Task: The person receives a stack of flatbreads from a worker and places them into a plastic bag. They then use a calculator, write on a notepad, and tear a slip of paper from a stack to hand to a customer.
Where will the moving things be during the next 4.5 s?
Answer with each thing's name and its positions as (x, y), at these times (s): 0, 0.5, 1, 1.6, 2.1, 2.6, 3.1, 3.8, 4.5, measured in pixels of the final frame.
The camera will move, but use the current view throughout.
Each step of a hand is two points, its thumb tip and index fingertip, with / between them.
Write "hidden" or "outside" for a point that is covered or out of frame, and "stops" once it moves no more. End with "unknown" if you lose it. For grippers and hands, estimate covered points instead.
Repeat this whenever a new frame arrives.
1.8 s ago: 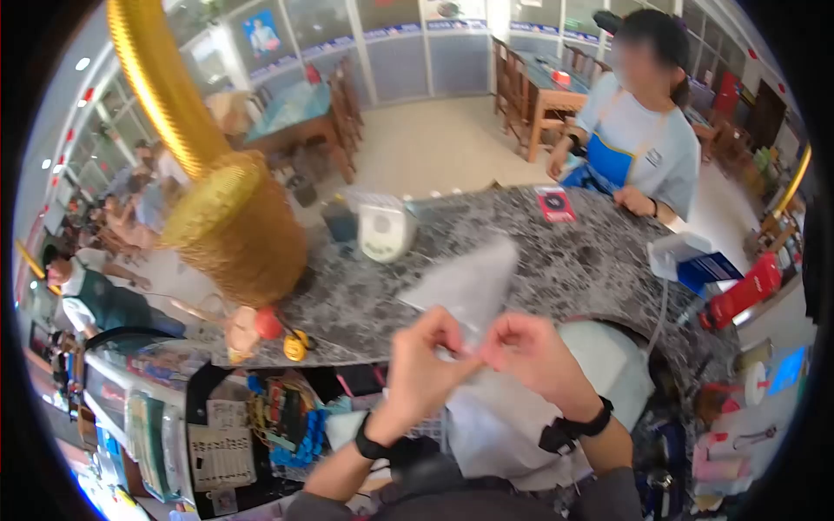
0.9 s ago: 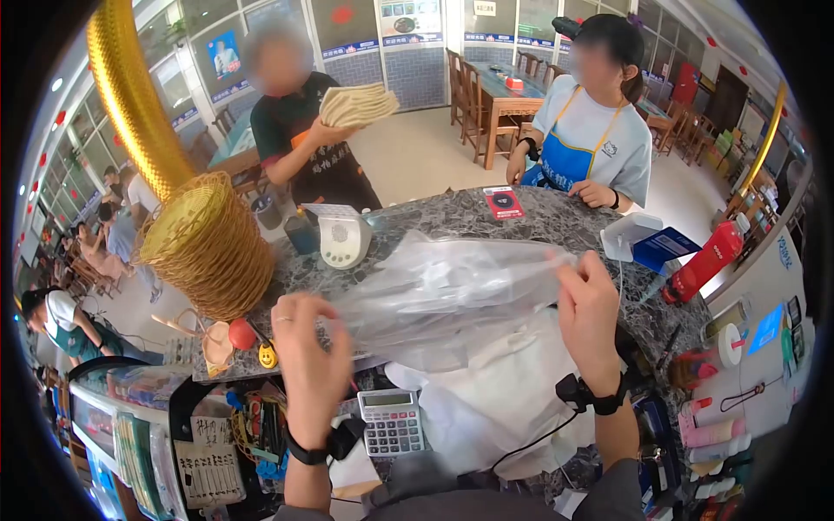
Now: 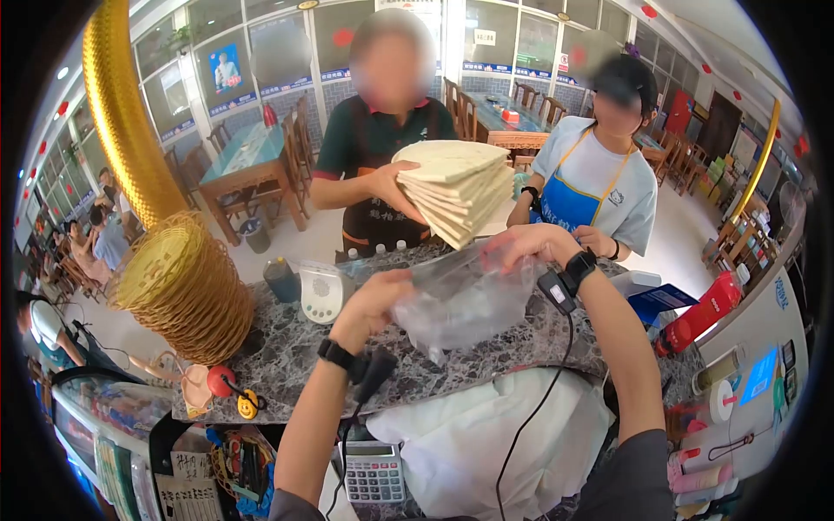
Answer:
clear plastic bag: (463, 302) (477, 295) (490, 285) (494, 283) (481, 289) (485, 287) (468, 287) (488, 293) (482, 270)
stack of folded flatbreads: (453, 186) (453, 186) (453, 186) (453, 186) (499, 230) (497, 244) (484, 253) (499, 270) (492, 239)
left hand: (409, 285)/(411, 273) (420, 272)/(432, 266) (430, 244)/(447, 242) (454, 239)/(463, 226) (422, 251)/(432, 243) (416, 264)/(424, 257) (429, 281)/(443, 285) (453, 276)/(456, 275) (449, 272)/(443, 263)
right hand: (504, 274)/(483, 259) (528, 270)/(500, 254) (523, 249)/(526, 249) (528, 230)/(527, 230) (530, 196)/(526, 200) (528, 184)/(524, 192) (512, 179)/(508, 193) (532, 178)/(536, 185) (550, 134)/(545, 142)

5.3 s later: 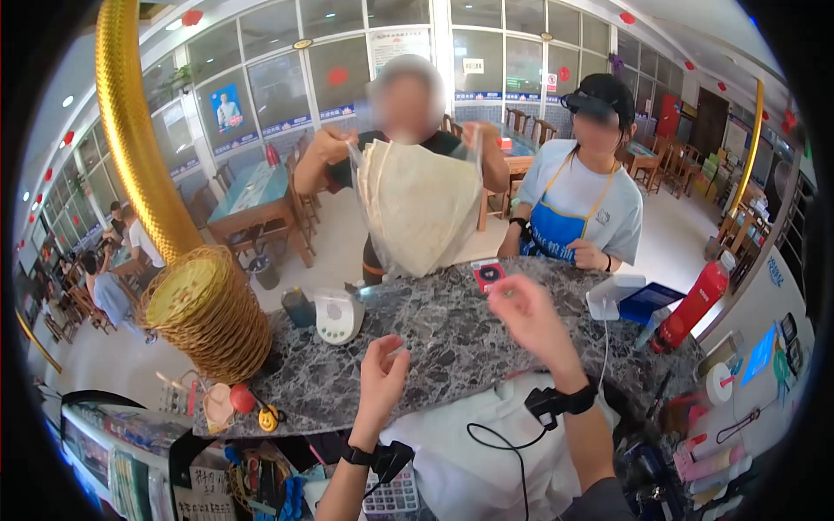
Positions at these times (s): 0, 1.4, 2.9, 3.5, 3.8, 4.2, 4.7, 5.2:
silver desktop calculator: (392, 492) (392, 492) (392, 492) (392, 492) (392, 492) (383, 486) (383, 483) (370, 498)
left hand: (405, 351)/(396, 336) (359, 499)/(352, 499) outside outside outside outside outside/(350, 505) outside/(348, 508)
right hand: (490, 296)/(491, 292) (445, 374)/(460, 345) (415, 499)/(425, 503) (412, 500)/(424, 501) (412, 499)/(426, 501) (409, 501)/(424, 497) (388, 493)/(405, 476) (379, 511)/(387, 490)

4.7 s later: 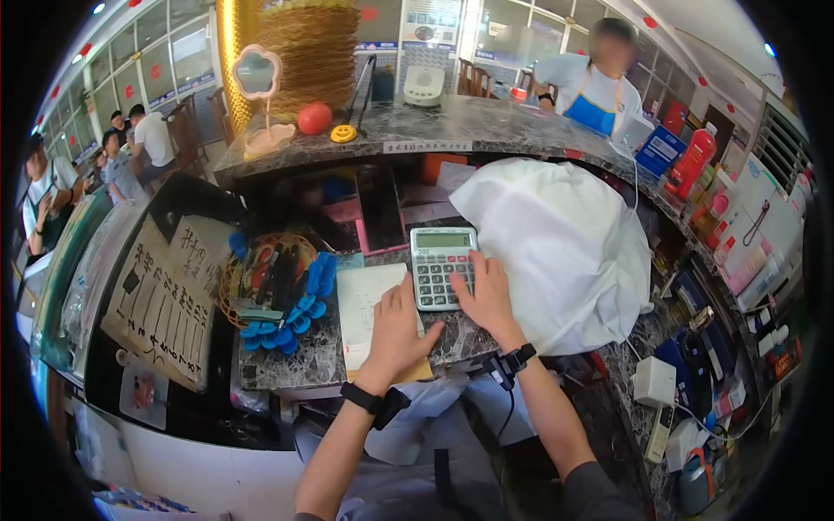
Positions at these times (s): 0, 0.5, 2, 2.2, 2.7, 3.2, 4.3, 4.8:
silver desktop calculator: (444, 268) (427, 285) stops
left hand: (433, 323)/(409, 280) (422, 337)/(402, 292) (428, 343)/(424, 303) (433, 345)/(424, 301) (428, 342)/(424, 307) (435, 341)/(413, 299) (427, 342)/(396, 294) unknown
right hand: (452, 279)/(473, 254) (440, 304)/(455, 266) (442, 298)/(452, 259) (448, 302)/(453, 268) (453, 292)/(455, 262) (456, 299)/(451, 268) (446, 295)/(457, 258) (448, 292)/(459, 265)

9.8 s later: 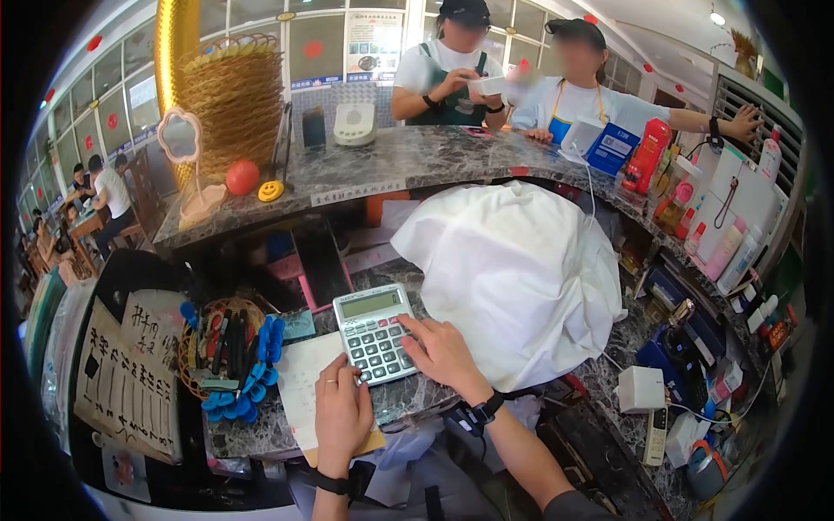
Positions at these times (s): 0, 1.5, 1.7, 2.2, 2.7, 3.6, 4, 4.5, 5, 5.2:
right hand: (404, 340)/(403, 317) (402, 344)/(410, 322) (403, 343)/(410, 323) (410, 357)/(424, 336) (413, 359)/(428, 345) (420, 357)/(437, 356) stops

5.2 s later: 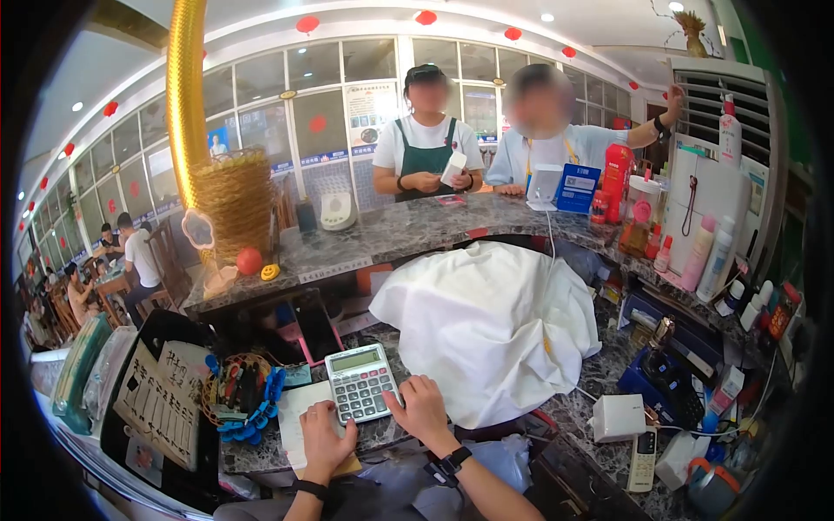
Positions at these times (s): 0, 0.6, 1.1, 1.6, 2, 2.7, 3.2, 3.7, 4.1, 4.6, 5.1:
left hand: (350, 424)/(332, 407) (354, 425)/(333, 407) (356, 425)/(334, 405) (357, 427)/(336, 410) (353, 423)/(335, 413) (344, 408)/(330, 398) (347, 411)/(333, 399) (350, 413)/(329, 397) stops
right hand: (383, 394)/(403, 397) (379, 395)/(395, 380) (381, 398)/(394, 379) (377, 398)/(392, 379) (375, 402)/(390, 381) (377, 381)/(388, 366) (372, 391)/(379, 367) (381, 387)/(377, 369) stops

